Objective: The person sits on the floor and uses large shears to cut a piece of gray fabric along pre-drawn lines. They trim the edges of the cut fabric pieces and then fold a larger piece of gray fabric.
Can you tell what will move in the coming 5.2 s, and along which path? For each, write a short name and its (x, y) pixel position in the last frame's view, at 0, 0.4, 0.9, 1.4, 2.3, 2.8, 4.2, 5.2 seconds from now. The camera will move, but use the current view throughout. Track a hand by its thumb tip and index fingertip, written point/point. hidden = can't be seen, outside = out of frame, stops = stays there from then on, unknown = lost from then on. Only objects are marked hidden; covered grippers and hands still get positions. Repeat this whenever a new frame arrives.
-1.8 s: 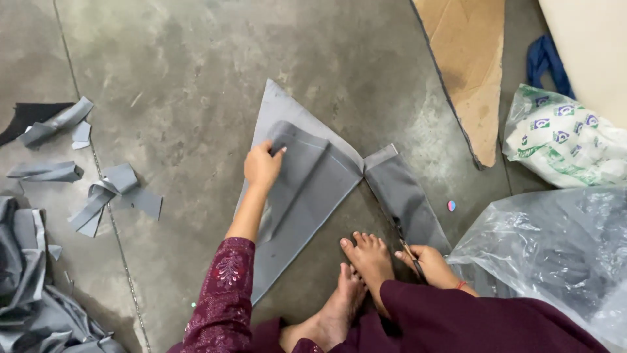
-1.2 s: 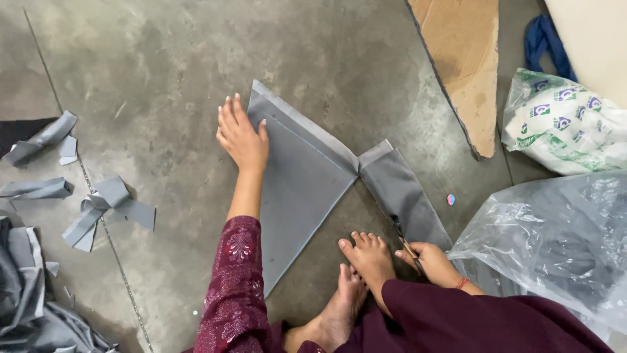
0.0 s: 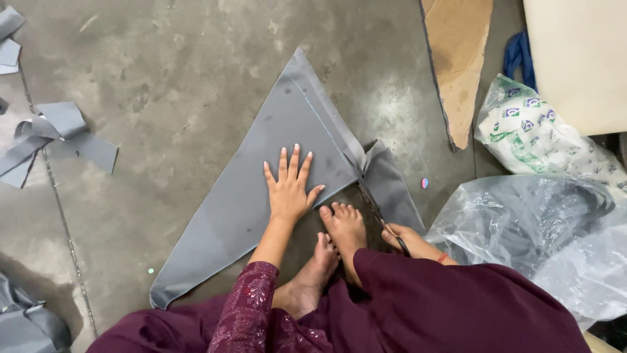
large shears: (377, 212) (375, 209) (370, 195) (367, 190) (359, 176) (347, 156) (338, 143) (336, 117)
triangular gray fabric piece: (263, 181) (260, 188) (260, 193) (259, 196) (255, 196) (254, 193) (255, 194) (250, 192)
left hand: (323, 187)/(308, 154) (324, 189)/(309, 156) (325, 192)/(310, 157) (325, 195)/(310, 159) (323, 195)/(313, 162) (323, 193)/(313, 160) (312, 116)/(296, 87) (312, 116)/(295, 86)
right hand: (344, 223)/(342, 215) (381, 228)/(389, 241) (374, 216)/(383, 223) (369, 208)/(383, 223) (361, 192)/(372, 210) (349, 169)/(361, 188) (339, 156)/(355, 176) (342, 136)/(365, 150)

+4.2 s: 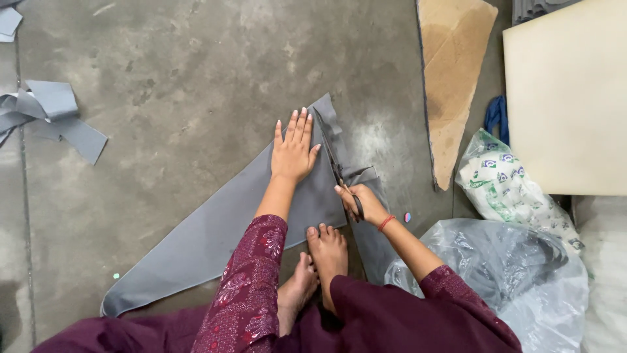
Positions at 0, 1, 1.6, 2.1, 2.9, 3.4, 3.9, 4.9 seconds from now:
large shears: (338, 174) (340, 148) (362, 151) (406, 169) (394, 156) (397, 156) (392, 152) (360, 145)
triangular gray fabric piece: (250, 211) (245, 208) (244, 206) (244, 206) (245, 184) (273, 176) (287, 161) (86, 242)
long gray fabric strip: (366, 186) (366, 186) (366, 186) (378, 240) hidden hidden hidden hidden
left hand: (319, 144)/(309, 114) (318, 144)/(308, 113) (340, 163)/(328, 118) (355, 234)/(369, 230) (139, 271)/(96, 253) (213, 206)/(211, 202) (227, 158)/(206, 144) (50, 271)/(50, 254)
right hand: (338, 186)/(349, 208) (343, 167)/(362, 184) (367, 175)/(377, 191) (402, 185)/(404, 205) (386, 174)/(390, 189) (386, 172)/(389, 186) (381, 172)/(385, 177) (357, 166)/(366, 172)

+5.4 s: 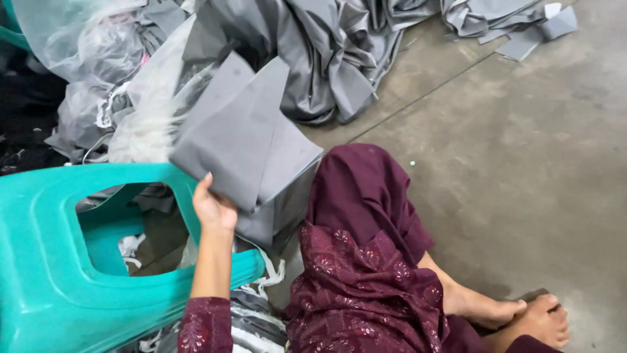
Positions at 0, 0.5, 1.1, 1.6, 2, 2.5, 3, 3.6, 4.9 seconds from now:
triangular gray fabric piece: (245, 137) (267, 194) (283, 167) stops
bunch of small gray fabric scraps: (541, 27) (541, 27) (541, 27) (541, 27) (541, 27) (541, 27) (541, 27) (594, 32) outside
large gray fabric sheet: outside outside outside outside outside outside outside outside (619, 257)
left hand: (212, 178)/(220, 166) (246, 229)/(236, 228) (351, 125)/(344, 99) (425, 35)/(422, 16) outside outside (521, 284)/(550, 287) (533, 95)/(549, 65) (501, 200)/(515, 200)

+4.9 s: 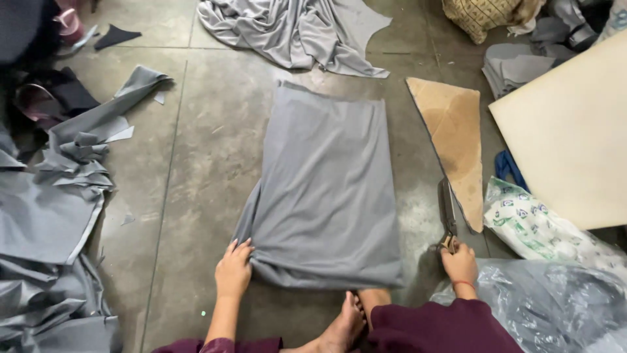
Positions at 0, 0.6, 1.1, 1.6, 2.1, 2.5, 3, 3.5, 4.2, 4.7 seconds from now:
large gray fabric sheet: (328, 191) (299, 206) (376, 205) (354, 210) (278, 225) (285, 225) (385, 214) (383, 214) (387, 224) (387, 221)
left hand: (247, 258)/(252, 248) (223, 299)/(213, 270) (292, 287)/(271, 268) (216, 281)/(211, 263) (145, 345)/(128, 326) (171, 316)/(165, 296) (300, 299)/(296, 284) (263, 328)/(248, 306) (228, 255)/(202, 251) (253, 243)/(249, 242)
right hand: (443, 245)/(456, 243) (380, 212)/(380, 198) (428, 252)/(439, 238) (362, 299)/(359, 256) (378, 254)/(391, 222) (418, 228)/(424, 206) (454, 214)/(467, 192) (401, 248)/(405, 219) (376, 250)/(378, 233) (381, 256)/(382, 243)

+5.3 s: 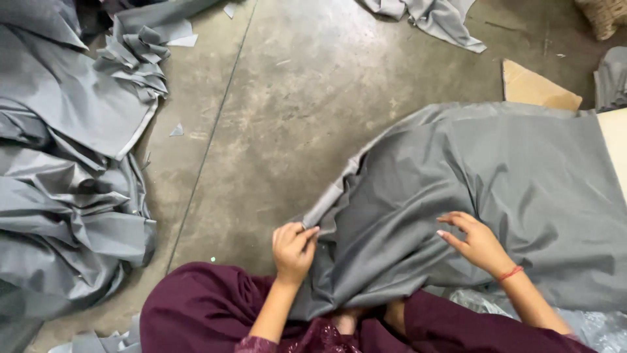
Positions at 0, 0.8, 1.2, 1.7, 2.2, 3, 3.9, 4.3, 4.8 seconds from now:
large gray fabric sheet: (465, 206) (511, 214) (510, 208) (509, 204) (508, 201) (509, 208) (515, 226) stops
left hand: (317, 236)/(315, 228) (356, 265)/(350, 260) (338, 249)/(337, 243) (327, 233)/(335, 230) (331, 222)/(335, 214) (314, 224)/(308, 211) (328, 233)/(334, 224) (333, 238)/(340, 227) (337, 245)/(335, 234)
right hand: (441, 235)/(441, 220) (373, 263)/(374, 255) (366, 255)/(364, 248) (365, 251)/(365, 248) (364, 259)/(355, 253) (362, 280)/(354, 276) (349, 254)/(350, 245) stops

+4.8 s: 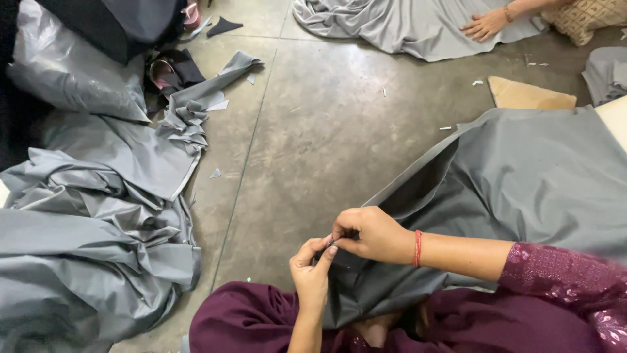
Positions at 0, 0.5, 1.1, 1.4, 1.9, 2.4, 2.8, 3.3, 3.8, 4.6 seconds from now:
large gray fabric sheet: (495, 206) (500, 202) (477, 234) (466, 234) (461, 233) (431, 250) (397, 252) (400, 245) (398, 240) (379, 225)
left hand: (335, 248)/(332, 239) (316, 265)/(313, 261) (249, 286)/(248, 281) (229, 302)/(229, 300) (235, 298)/(233, 290) (140, 220)/(144, 215) outside outside/(6, 224) outside/(5, 236) outside/(3, 167)
right hand: (338, 244)/(341, 236) (367, 249)/(369, 236) (426, 204)/(424, 196) (421, 195)/(423, 192) (419, 189)/(419, 187) (464, 216)/(461, 204) (451, 239)/(462, 218) (443, 226)/(443, 215) (467, 203)/(468, 200) (403, 170)/(394, 152)

